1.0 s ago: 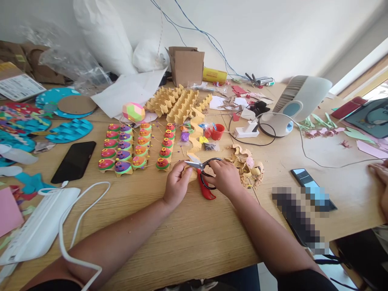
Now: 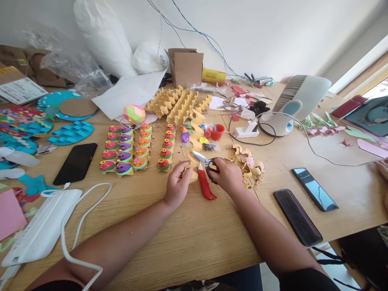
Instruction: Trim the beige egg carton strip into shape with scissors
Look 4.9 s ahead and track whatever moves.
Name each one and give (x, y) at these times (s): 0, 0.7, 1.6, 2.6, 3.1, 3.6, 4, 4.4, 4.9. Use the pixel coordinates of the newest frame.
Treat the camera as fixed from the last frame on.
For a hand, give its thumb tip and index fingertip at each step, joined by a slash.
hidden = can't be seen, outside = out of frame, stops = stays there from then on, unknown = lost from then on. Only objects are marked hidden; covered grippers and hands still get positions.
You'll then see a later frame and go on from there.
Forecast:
beige egg carton strip: (196, 145) (195, 144) (195, 144) (193, 143) (194, 142) (191, 142) stops

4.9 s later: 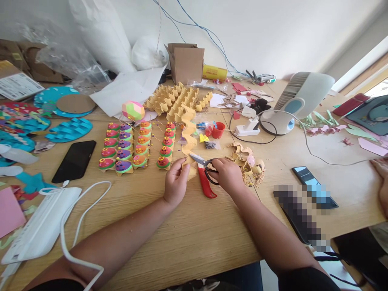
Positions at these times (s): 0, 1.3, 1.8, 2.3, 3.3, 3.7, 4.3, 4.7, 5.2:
beige egg carton strip: (190, 141) (193, 145) (195, 147) (194, 152) (196, 154) (202, 158) (211, 168) (201, 178) (194, 183)
black-handled scissors: (205, 164) (206, 164) (210, 161) (213, 158) (214, 159) (217, 158) (230, 153) (214, 166) (215, 161)
left hand: (189, 164)/(187, 159) (191, 166)/(194, 162) (192, 166)/(193, 159) (190, 166)/(193, 160) (193, 171)/(195, 164) (194, 172)/(199, 165) (200, 171)/(206, 169) (195, 162)/(200, 162) (191, 159)/(196, 165)
right hand: (209, 169)/(213, 169) (210, 166)/(214, 166) (211, 164)/(215, 165) (211, 161)/(216, 163) (211, 163)/(216, 166) (211, 162)/(217, 165) (216, 161)/(219, 162) (203, 176)/(209, 172) (207, 165)/(214, 167)

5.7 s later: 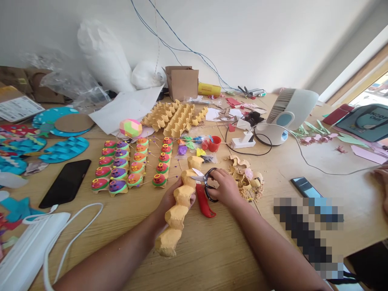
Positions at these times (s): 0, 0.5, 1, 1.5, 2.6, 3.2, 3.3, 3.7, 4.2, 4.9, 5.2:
beige egg carton strip: (181, 204) (172, 205) (169, 203) (172, 204) (158, 202) (156, 199) (156, 199) (155, 199) (165, 209) (173, 218) (174, 220)
black-handled scissors: (205, 179) (204, 182) (204, 182) (215, 171) (209, 177) (211, 178) (211, 178) (211, 178) (215, 170) (208, 175) (208, 174)
left hand: (185, 175)/(185, 177) (184, 179)/(182, 179) (183, 182)/(180, 179) (184, 182)/(179, 181) (182, 185)/(176, 184) (180, 183)/(173, 187) (180, 183)/(173, 187) (181, 183)/(172, 190) (183, 178)/(182, 183) (185, 178)/(188, 184) (187, 179)/(189, 187)
right hand: (207, 186)/(207, 179) (207, 186)/(208, 183) (205, 184)/(210, 184) (208, 176)/(215, 176) (209, 181)/(211, 174) (214, 174)/(215, 175) (215, 174)/(216, 175) (215, 173)/(217, 177) (212, 172)/(217, 175) (208, 178)/(213, 174) (209, 177)/(215, 173)

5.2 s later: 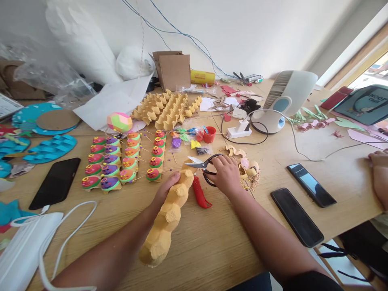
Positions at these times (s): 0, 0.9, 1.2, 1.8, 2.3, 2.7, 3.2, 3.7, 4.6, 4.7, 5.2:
beige egg carton strip: (170, 213) (178, 215) (177, 212) (183, 201) (183, 193) (172, 196) (167, 195) (167, 195) (168, 194) (170, 194) (181, 192)
black-handled scissors: (204, 166) (204, 165) (205, 165) (211, 160) (206, 167) (199, 173) (200, 172) (201, 173) (203, 169) (202, 167) (208, 172)
left hand: (181, 172)/(184, 179) (184, 174)/(183, 182) (185, 174)/(184, 182) (183, 172)/(182, 178) (182, 168)/(184, 172) (177, 168)/(176, 169) (176, 168)/(178, 170) (177, 170)/(180, 170) (177, 169)/(177, 167) (177, 168)/(177, 166) (180, 168)/(183, 172)
right hand: (205, 169)/(210, 165) (209, 167)/(212, 166) (208, 167)/(213, 168) (206, 163)/(214, 164) (199, 174)/(205, 172) (199, 180)/(202, 174) (199, 179)/(205, 173) (202, 176)/(206, 173) (199, 175)/(206, 170) (200, 174)/(205, 168) (196, 178)/(202, 173)

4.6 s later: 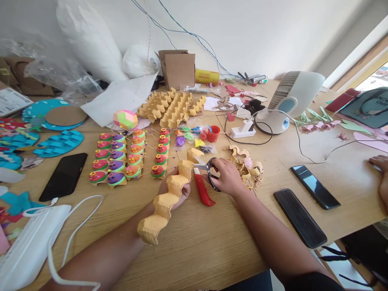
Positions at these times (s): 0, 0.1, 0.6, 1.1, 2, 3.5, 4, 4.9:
beige egg carton strip: (173, 191) (174, 191) (185, 189) (191, 189) (193, 175) (180, 174) stops
black-handled scissors: (207, 167) (206, 166) (212, 170) (213, 169) (214, 162) (206, 166) stops
left hand: (182, 166)/(182, 165) (181, 166)/(181, 163) (185, 166)/(188, 170) (190, 168)/(196, 169) (186, 171)/(191, 168) (176, 167)/(184, 158) (178, 167)/(186, 159) (180, 169)/(187, 159)
right hand: (203, 174)/(209, 169) (204, 172)/(209, 167) (201, 176)/(206, 172) (199, 178)/(205, 173) (205, 167)/(211, 166) (207, 169)/(210, 165) (211, 165)/(213, 168) (210, 165)/(215, 166)

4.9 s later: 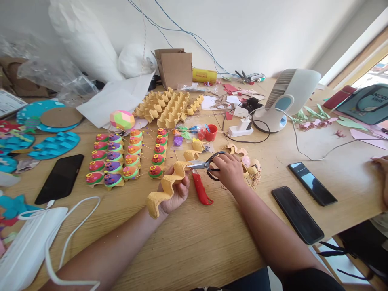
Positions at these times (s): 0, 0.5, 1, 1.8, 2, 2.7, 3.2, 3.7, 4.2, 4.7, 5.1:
beige egg carton strip: (176, 173) (177, 173) (176, 174) (177, 173) (177, 173) (191, 174) (196, 176) (190, 171) (199, 171) (187, 156) (181, 159)
black-handled scissors: (206, 165) (206, 165) (206, 166) (208, 165) (208, 164) (210, 165) (213, 165) (211, 164) (219, 161) (211, 161) (202, 173)
left hand: (177, 168)/(185, 159) (177, 168)/(188, 160) (177, 168)/(189, 161) (177, 167)/(188, 160) (177, 167)/(187, 160) (184, 172)/(188, 163) (191, 176)/(193, 162) (183, 169)/(187, 157) (188, 173)/(197, 165) (184, 171)/(191, 164) (176, 167)/(186, 165)
right hand: (208, 164)/(213, 165) (208, 164)/(214, 166) (207, 165)/(213, 167) (209, 166)/(212, 169) (211, 167)/(213, 168) (200, 170)/(209, 169) (199, 172)/(206, 169) (198, 175)/(205, 168) (202, 167)/(210, 164) (200, 168)/(206, 166) (198, 179)/(208, 178)

